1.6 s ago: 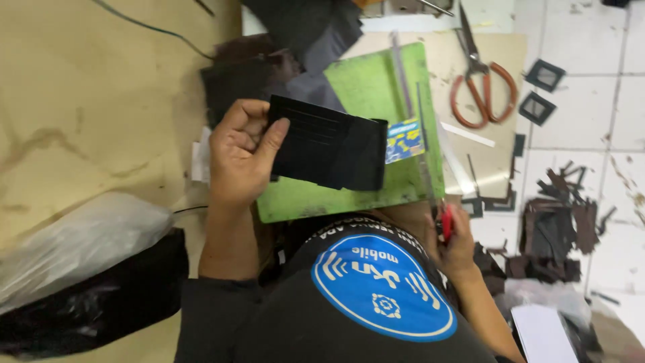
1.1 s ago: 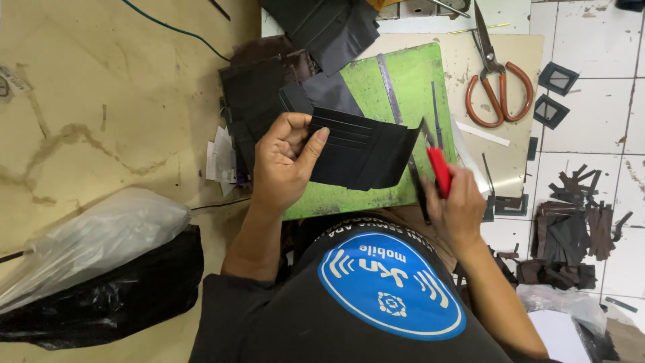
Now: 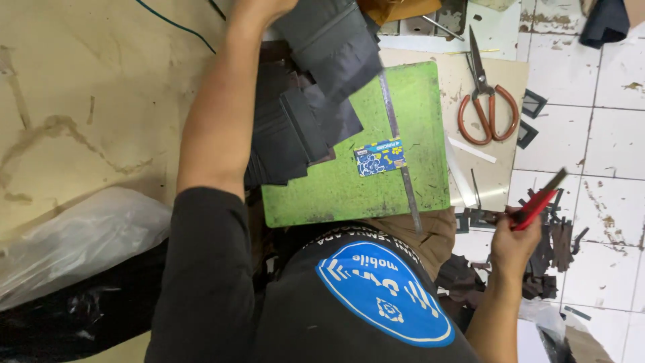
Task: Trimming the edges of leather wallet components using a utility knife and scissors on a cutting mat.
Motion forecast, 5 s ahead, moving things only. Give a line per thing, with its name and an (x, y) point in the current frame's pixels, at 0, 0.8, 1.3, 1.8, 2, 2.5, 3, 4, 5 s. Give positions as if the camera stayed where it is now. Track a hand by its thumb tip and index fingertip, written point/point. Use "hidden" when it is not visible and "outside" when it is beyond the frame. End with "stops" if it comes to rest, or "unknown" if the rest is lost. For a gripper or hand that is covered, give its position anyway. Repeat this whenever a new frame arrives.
red utility knife: (536, 205) (431, 226) (432, 239) (487, 267) (455, 259) (423, 230) (423, 228) (419, 228) (411, 226)
metal ruler with attached blue card: (397, 154) (397, 154) (416, 179) (491, 190) (455, 184) (422, 154) stops
black leather wallet panel: (304, 125) (290, 135) (311, 134) (397, 162) (393, 157) (387, 160) stops
left hand: outside (298, 163)/(236, 145) (276, 145)/(250, 129) (408, 118)/(416, 114) (400, 109)/(407, 101) (402, 135)/(410, 114) (400, 135)/(413, 116) (400, 136)/(412, 117) (417, 157)/(413, 117)
right hand: (503, 213)/(513, 209) (412, 230)/(429, 232) (426, 242)/(439, 217) (463, 250)/(485, 237) (437, 248)/(456, 232) (413, 229)/(425, 206) (414, 228)/(425, 205) (416, 229)/(424, 206) (423, 235)/(422, 205)

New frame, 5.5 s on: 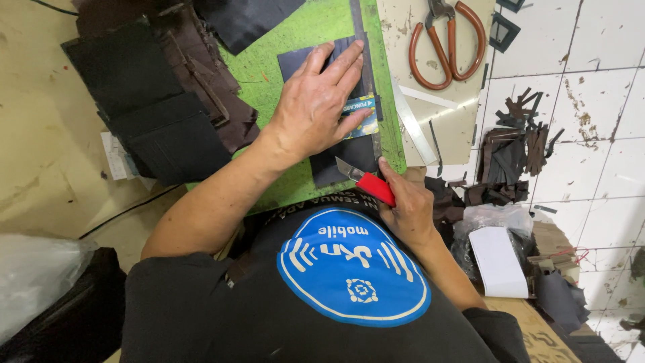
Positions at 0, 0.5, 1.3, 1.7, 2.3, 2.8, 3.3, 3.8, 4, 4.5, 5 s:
red utility knife: (372, 185) (419, 184) (379, 65) (385, 127) (393, 90) (378, 75) (415, 177) (464, 206) (461, 216) (421, 174) (405, 102)
metal ruler with attached blue card: (370, 114) (376, 111) (370, 102) (373, 111) (373, 112) (369, 111) (379, 126) (449, 141) (439, 151) (295, 94) (295, 94)
black leather wallet panel: (333, 117) (336, 114) (334, 113) (336, 114) (336, 114) (334, 117) (340, 118) (341, 117) (340, 129) (297, 147) (308, 148)
left hand: (371, 113)/(361, 60) (372, 118)/(367, 67) (370, 116)/(366, 66) (371, 117)/(368, 66) (371, 118)/(367, 66) (371, 117)/(367, 65) (370, 102)/(358, 55) (348, 89)/(324, 45) (331, 100)/(312, 63) (246, 151)/(230, 133) (264, 152)/(249, 135)
right hand: (388, 196)/(383, 162) (399, 182)/(409, 157) (379, 107)/(393, 65) (381, 166)/(395, 128) (391, 125)/(404, 81) (381, 113)/(389, 67) (391, 191)/(413, 159) (432, 186)/(470, 179) (426, 192)/(466, 186) (391, 168)/(422, 157) (393, 99)/(411, 93)

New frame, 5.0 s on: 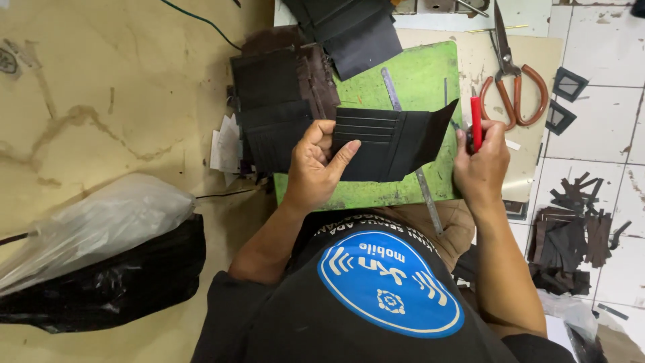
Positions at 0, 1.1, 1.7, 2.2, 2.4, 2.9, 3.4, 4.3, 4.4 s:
red utility knife: (476, 121) (456, 162) (456, 172) stops
orange-handled scissors: (508, 72) (508, 72) (508, 74) (465, 213) (466, 221) (460, 223) (458, 222) (454, 216) (454, 216)
black leather wallet panel: (391, 144) (397, 177) (398, 170) (417, 173) (419, 182) (418, 185) (415, 183) (408, 180) (408, 180)
left hand: (356, 142)/(348, 128) (385, 157)/(390, 142) (407, 146)/(425, 129) (430, 153)/(455, 133) (433, 159)/(461, 140) (433, 167)/(458, 149) (429, 165)/(455, 149) (420, 162)/(447, 144) (420, 161)/(446, 144)
right hand: (457, 134)/(474, 130) (448, 180)/(467, 167) (499, 102)/(525, 73) (442, 235)/(445, 213) (438, 229)/(438, 214) (439, 226)/(440, 217) (437, 227)/(438, 218) (434, 219)/(437, 214) (434, 219)/(436, 214)

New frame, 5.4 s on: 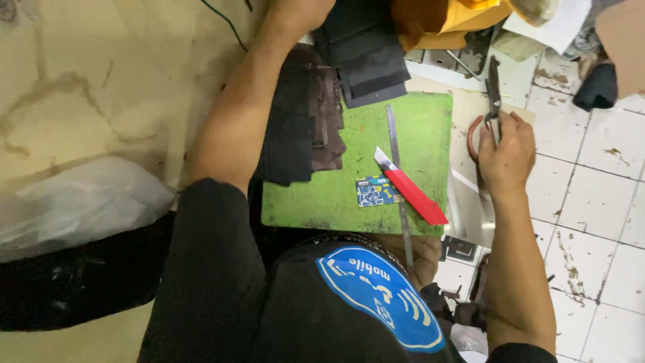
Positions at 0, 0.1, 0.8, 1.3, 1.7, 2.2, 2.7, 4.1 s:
red utility knife: (411, 192) (411, 192) (409, 251) (486, 304) (453, 296) (420, 250) stops
orange-handled scissors: (494, 117) (493, 115) (510, 123) stops
metal ruler with attached blue card: (395, 189) (395, 189) (389, 194) (493, 221) (457, 216) (421, 183) stops
black leather wallet panel: (285, 131) (285, 131) (282, 136) (404, 195) (399, 179) stops
right hand: (481, 132)/(499, 116) (474, 137)/(490, 124) (389, 256)/(415, 243) (471, 281)/(489, 272) (442, 274)/(458, 264) (412, 241)/(428, 227) stops

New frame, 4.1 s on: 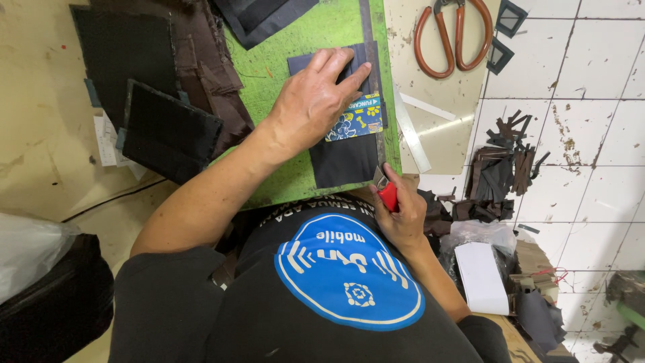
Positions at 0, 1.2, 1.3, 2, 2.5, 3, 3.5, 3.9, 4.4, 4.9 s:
red utility knife: (387, 193) (382, 191) (382, 192) (378, 189) (429, 179) (393, 98) (385, 85) (395, 176) (394, 178) (458, 178)
metal ruler with attached blue card: (375, 114) (376, 115) (376, 115) (379, 114) (382, 110) (375, 105) (374, 103) (383, 109) (376, 112) (450, 114)
left hand: (358, 94)/(367, 65) (362, 105)/(366, 65) (362, 105)/(365, 65) (375, 118)/(369, 68) (377, 124)/(373, 74) (374, 125)/(372, 77) (374, 124)/(373, 77) (376, 126)/(376, 78) (378, 113)/(363, 67) (326, 110)/(299, 71)
right hand: (371, 189)/(387, 167) (374, 191)/(387, 168) (376, 191)/(386, 168) (384, 194)/(386, 167) (403, 182)/(426, 154) (384, 129)/(405, 89) (380, 125)/(394, 81) (388, 216)/(404, 178) (371, 194)/(400, 170) (430, 179)/(447, 166)

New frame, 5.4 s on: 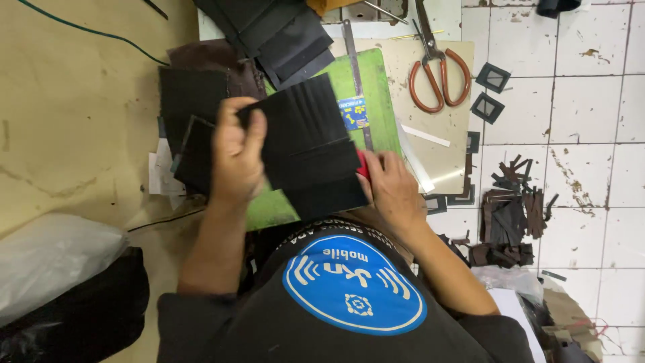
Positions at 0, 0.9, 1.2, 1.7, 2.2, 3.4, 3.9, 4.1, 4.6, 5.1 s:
red utility knife: (363, 165) (396, 183) stops
orange-handled scissors: (433, 55) (407, 206) (394, 221) stops
black leather wallet panel: (307, 146) (338, 135) (344, 154) (345, 161) (346, 159) (348, 165) (344, 167) (343, 168) stops
left hand: (252, 116)/(248, 104) (326, 132)/(303, 96) (334, 148)/(314, 110) (336, 153)/(317, 117) (337, 152)/(318, 116) (333, 162)/(318, 124) (331, 165)/(317, 128) stops
right hand: (360, 171)/(368, 153) (415, 217)/(399, 210) (392, 242)/(380, 222) (391, 240)/(377, 220) (391, 239)/(382, 228) (385, 237)/(378, 223) (386, 235)/(377, 224) (384, 235)/(376, 225) (386, 235)/(376, 223) (407, 241)/(373, 227)

